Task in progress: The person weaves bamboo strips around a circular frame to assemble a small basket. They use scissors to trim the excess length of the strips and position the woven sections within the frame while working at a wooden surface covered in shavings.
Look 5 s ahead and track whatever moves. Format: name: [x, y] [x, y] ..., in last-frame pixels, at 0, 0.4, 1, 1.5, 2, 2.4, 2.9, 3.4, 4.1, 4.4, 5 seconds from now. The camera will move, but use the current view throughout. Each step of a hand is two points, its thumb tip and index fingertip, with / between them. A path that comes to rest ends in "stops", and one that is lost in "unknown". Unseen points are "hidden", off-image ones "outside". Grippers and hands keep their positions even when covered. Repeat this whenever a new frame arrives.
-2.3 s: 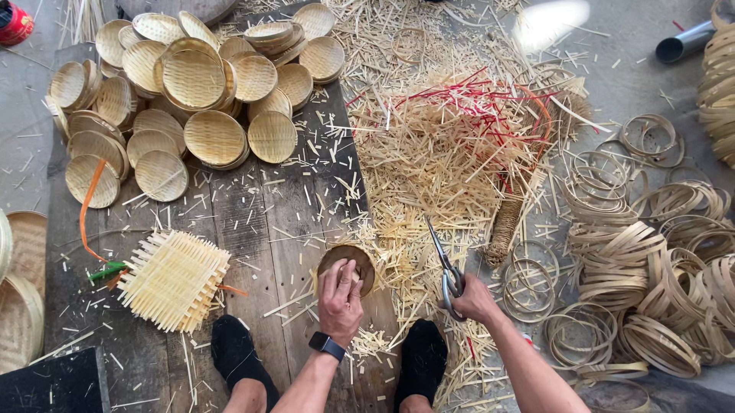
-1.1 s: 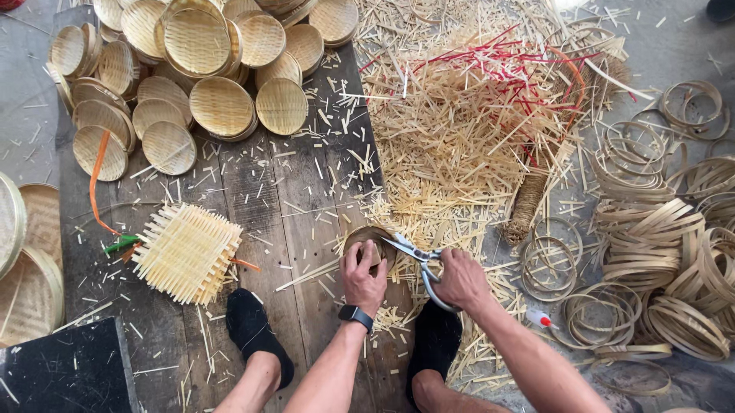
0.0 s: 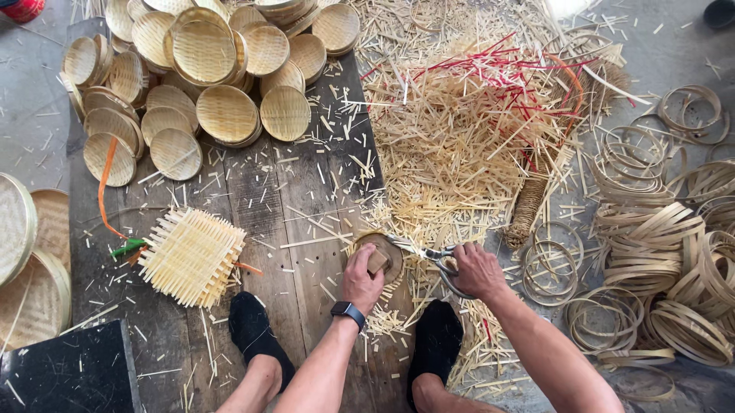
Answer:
large metal scissors: [430, 255] [428, 254] [420, 254] [415, 253] [421, 255] [418, 255] [421, 255] [425, 255] [461, 230] stops
round wooden mould with block handle: [377, 259] [374, 258] [376, 265] [375, 266] [377, 269] [378, 272] [381, 272] [380, 272] [390, 281] [395, 293] [395, 294]
small round bamboo basket: [377, 260] [374, 258] [374, 264] [373, 265] [375, 267] [378, 272] [381, 272] [380, 272] [390, 281] [394, 292] [395, 294]
left hand: [377, 269]/[372, 248] [383, 275]/[375, 252] [381, 270]/[370, 248] [375, 280]/[383, 253] [386, 280]/[377, 254] [385, 285]/[388, 260] [389, 287]/[398, 265] [383, 291]/[399, 272] [385, 276]/[364, 254] [381, 280]/[376, 271] [381, 279]/[374, 272]
right hand: [448, 267]/[463, 255] [448, 259]/[459, 252] [432, 270]/[452, 251] [433, 267]/[452, 252] [443, 266]/[456, 254] [437, 269]/[451, 251] [438, 267]/[453, 251] [444, 267]/[456, 252] [413, 267]/[418, 259] [410, 274]/[410, 272] [412, 275]/[413, 276]

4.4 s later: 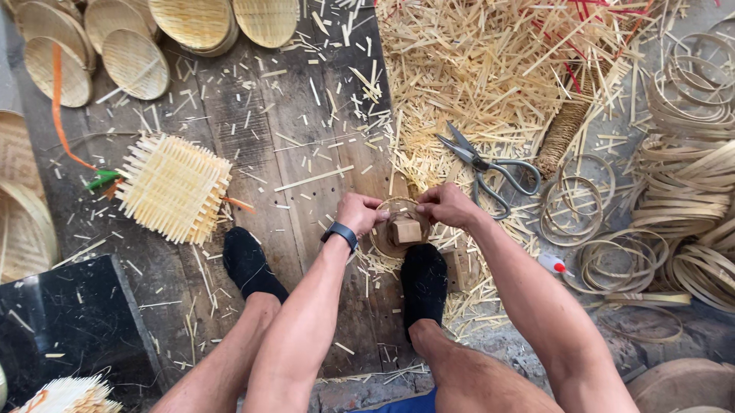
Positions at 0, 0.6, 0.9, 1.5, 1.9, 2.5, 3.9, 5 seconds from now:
round wooden mould with block handle: [401, 227] [401, 228] [400, 224] [388, 212] [393, 220] [404, 221] [325, 211] hidden
small round bamboo basket: [400, 226] [401, 228] [399, 224] [388, 213] [385, 218] [373, 228] hidden hidden
woven bamboo mat: [175, 187] [175, 187] [175, 187] [175, 187] [175, 187] [175, 187] [149, 173] [331, 220]
left hand: [386, 213]/[381, 204] [386, 212]/[379, 204] [383, 205]/[376, 199] [374, 222]/[380, 224] [381, 208]/[378, 207] [356, 201]/[357, 202] [227, 179]/[193, 165] [368, 267]/[366, 249]
right hand: [418, 208]/[418, 205] [419, 209]/[421, 210] [419, 217]/[421, 217] [408, 214]/[411, 219] [390, 230]/[408, 215] [414, 216]/[416, 214] [344, 206]/[367, 189] [388, 211]/[393, 205]

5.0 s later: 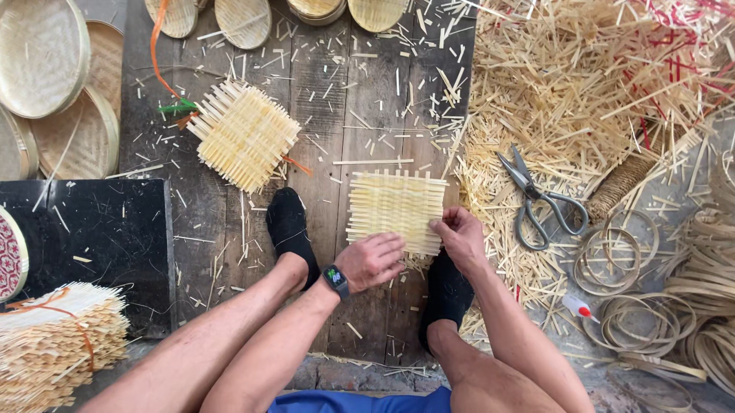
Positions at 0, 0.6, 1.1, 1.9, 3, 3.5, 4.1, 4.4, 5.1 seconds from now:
woven bamboo mat: [396, 211] [409, 217] [413, 225] stops
thin bamboo hoop: hidden hidden [607, 278] [636, 257] [455, 282] [436, 269] [418, 216] [413, 220] [401, 210]
left hand: [401, 268]/[403, 251] [372, 220]/[367, 211] [351, 223]/[332, 202] [351, 195]/[340, 182] [404, 169]/[413, 232] [389, 171]/[401, 223] [394, 168]/[397, 185] [392, 169]/[378, 189] [371, 165]/[372, 187]
right hand: [431, 221]/[436, 216] [437, 228]/[445, 220] [608, 266]/[618, 268] [658, 256]/[662, 250] [433, 244]/[434, 229] [410, 221]/[407, 214] [462, 165]/[435, 187] [444, 173]/[461, 207] [461, 180]/[437, 204]

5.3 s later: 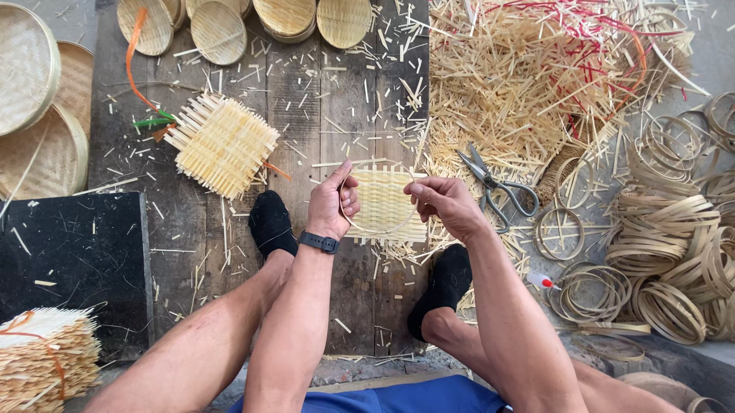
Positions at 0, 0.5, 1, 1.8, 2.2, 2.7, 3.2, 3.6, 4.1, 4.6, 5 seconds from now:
large metal scissors: [489, 182] [489, 182] [489, 182] [489, 182] [489, 182] [489, 182] [489, 182] [489, 182] [489, 182] [478, 194] [477, 223]
round wooden mould with block handle: hidden hidden hidden hidden hidden hidden hidden hidden [396, 198] [377, 217] [395, 209]
woven bamboo mat: [385, 205] [385, 205] [385, 205] [385, 205] [385, 205] [399, 218] [394, 217] [393, 215] [405, 204] [397, 213] [410, 199]
thin bamboo hoop: [378, 200] [383, 211] [379, 212] [380, 209] [378, 211] [384, 217] [381, 217] [381, 218] [386, 215] [391, 212] [395, 209]
left hand: [346, 162]/[350, 181] [356, 205]/[352, 201] [353, 205]/[348, 200] [356, 203]/[350, 197] [354, 205]/[347, 200] [390, 192]/[392, 180] [391, 182]/[385, 186] [388, 185]/[385, 188] [380, 222]/[387, 213] [387, 225]/[374, 198] [390, 215]/[405, 190]
right hand: [412, 187]/[406, 192] [409, 209]/[415, 201] [409, 208]/[412, 204] [407, 206]/[412, 201] [402, 207]/[407, 201] [372, 232]/[369, 249] [388, 226]/[383, 243] [399, 200]/[404, 209] [538, 181]/[554, 182] [492, 223]/[502, 199] [467, 237]/[491, 242]

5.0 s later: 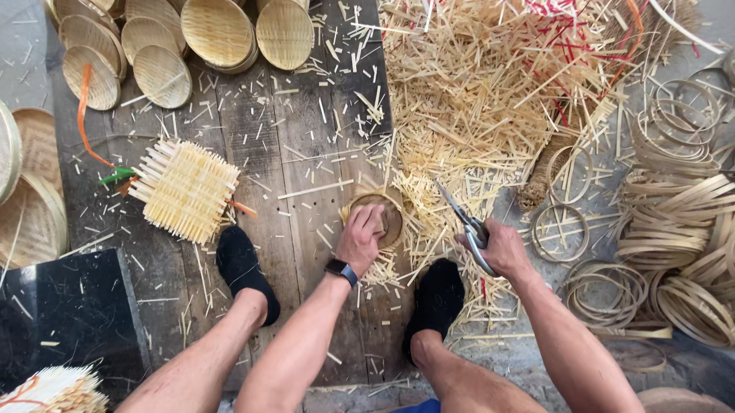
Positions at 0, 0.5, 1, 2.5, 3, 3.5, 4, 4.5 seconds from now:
large metal scissors: [469, 223] [432, 218] [435, 216] [427, 220] [431, 227] [428, 219] stops
left hand: [373, 227]/[383, 200] [382, 228]/[363, 202] [377, 232]/[368, 205] [397, 239]/[387, 212] [401, 236]/[385, 214] [392, 240]/[396, 217] [389, 242]/[380, 214] [370, 246]/[388, 216]
right hand: [457, 240]/[487, 241] [450, 231]/[463, 220] [460, 221]/[470, 217] [441, 239]/[466, 223] [436, 247]/[464, 228] [438, 238]/[463, 218] [445, 231]/[461, 216] [451, 224]/[461, 215]

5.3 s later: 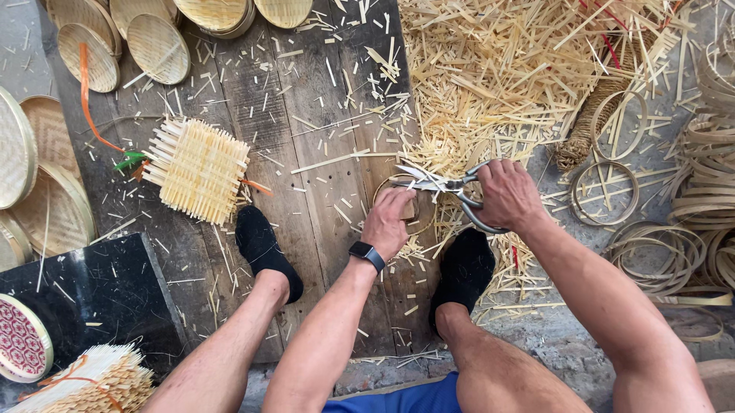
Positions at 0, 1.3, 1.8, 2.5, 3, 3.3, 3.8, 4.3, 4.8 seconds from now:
large metal scissors: [451, 186] [498, 141] stops
round wooden mould with block handle: [404, 204] [407, 212] [402, 209] [421, 197] [426, 197] [393, 188] [382, 195] stops
woven bamboo mat: [404, 204] [409, 215] [404, 214] [374, 211] outside outside hidden hidden hidden
thin bamboo hoop: [404, 204] [409, 215] [404, 214] [374, 211] outside outside hidden hidden hidden
left hand: [393, 216]/[410, 191] [386, 197]/[382, 193] [386, 219]/[393, 221] [377, 185]/[382, 182] [272, 126]/[290, 138] [383, 188]/[386, 186] [289, 171]/[282, 165] [228, 202]/[234, 196] [190, 181]/[190, 175]
right hand: [465, 201]/[491, 177] [431, 196]/[433, 201] [424, 216]/[429, 221] [440, 198]/[432, 203] [444, 194]/[438, 196] [425, 181]/[406, 182] [407, 199]/[409, 191] [412, 204]/[411, 206] [410, 205]/[410, 212]

